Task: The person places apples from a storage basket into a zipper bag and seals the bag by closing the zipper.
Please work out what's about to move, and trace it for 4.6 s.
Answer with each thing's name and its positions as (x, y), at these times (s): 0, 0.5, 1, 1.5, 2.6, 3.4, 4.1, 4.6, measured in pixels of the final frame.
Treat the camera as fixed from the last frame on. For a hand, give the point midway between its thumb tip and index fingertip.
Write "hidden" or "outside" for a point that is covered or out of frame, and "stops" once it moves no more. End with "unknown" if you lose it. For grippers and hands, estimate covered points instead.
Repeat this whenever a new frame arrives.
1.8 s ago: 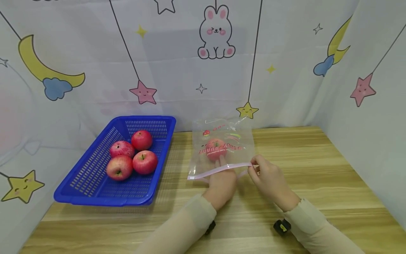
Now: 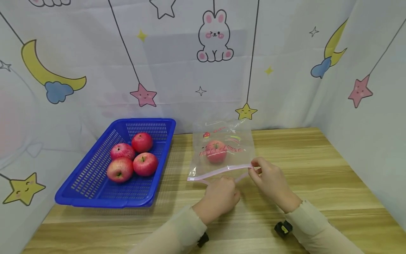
left hand: (229, 190) (230, 193) (229, 196) (227, 195) (225, 195) (218, 194) (212, 189) (200, 185)

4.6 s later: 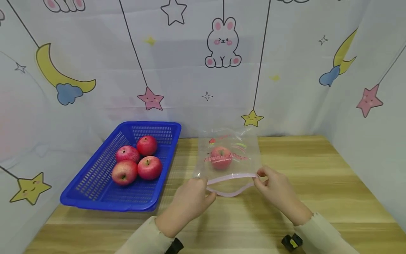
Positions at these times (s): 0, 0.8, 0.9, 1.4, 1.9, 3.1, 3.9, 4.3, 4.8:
left hand: (205, 191) (189, 180) (188, 179) (180, 171) (171, 161) (154, 155) (148, 145) (145, 148) (147, 152)

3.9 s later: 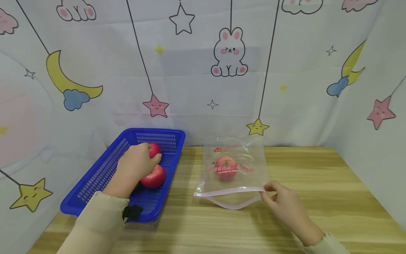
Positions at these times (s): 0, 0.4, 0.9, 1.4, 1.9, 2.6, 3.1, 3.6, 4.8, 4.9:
left hand: (152, 152) (149, 155) (151, 159) (154, 161) (157, 162) (154, 171) (154, 171) (154, 172) (154, 168) (155, 167)

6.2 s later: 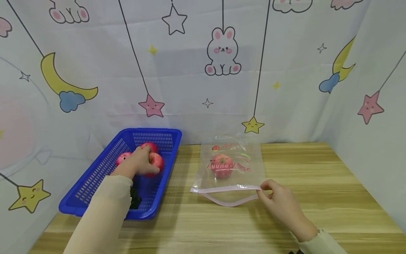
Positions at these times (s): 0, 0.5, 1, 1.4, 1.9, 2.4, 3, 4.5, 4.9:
red apple: (152, 164) (153, 162) (153, 158) (154, 155) (156, 152) (158, 151) (160, 153) (173, 166) (179, 171)
left hand: (153, 162) (154, 158) (153, 156) (154, 152) (155, 149) (156, 147) (158, 149) (173, 162) (178, 167)

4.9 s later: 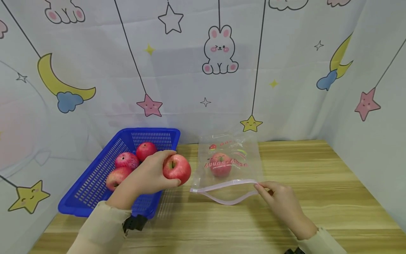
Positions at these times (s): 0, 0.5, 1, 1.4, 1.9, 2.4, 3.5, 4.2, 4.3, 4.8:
red apple: (177, 170) (183, 175) (189, 179) (198, 185) (206, 191) (214, 198) (228, 207) (231, 205) stops
left hand: (176, 166) (182, 171) (188, 176) (196, 181) (205, 187) (212, 196) (225, 205) (227, 202) stops

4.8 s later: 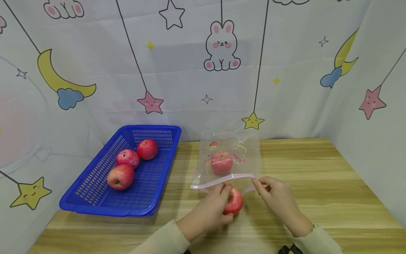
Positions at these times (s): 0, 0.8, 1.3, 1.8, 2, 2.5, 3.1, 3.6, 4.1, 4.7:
red apple: (221, 162) (221, 162) (221, 162) (221, 162) (221, 162) (222, 161) (220, 158) (219, 156) (218, 152) (217, 151)
red apple: (231, 200) (233, 195) (232, 191) (233, 187) (233, 187) (234, 184) (234, 179) (232, 175) (229, 169) (227, 167)
left hand: (227, 198) (229, 191) (230, 187) (230, 183) (229, 182) (229, 180) (229, 180) (225, 171) (221, 169) (220, 166)

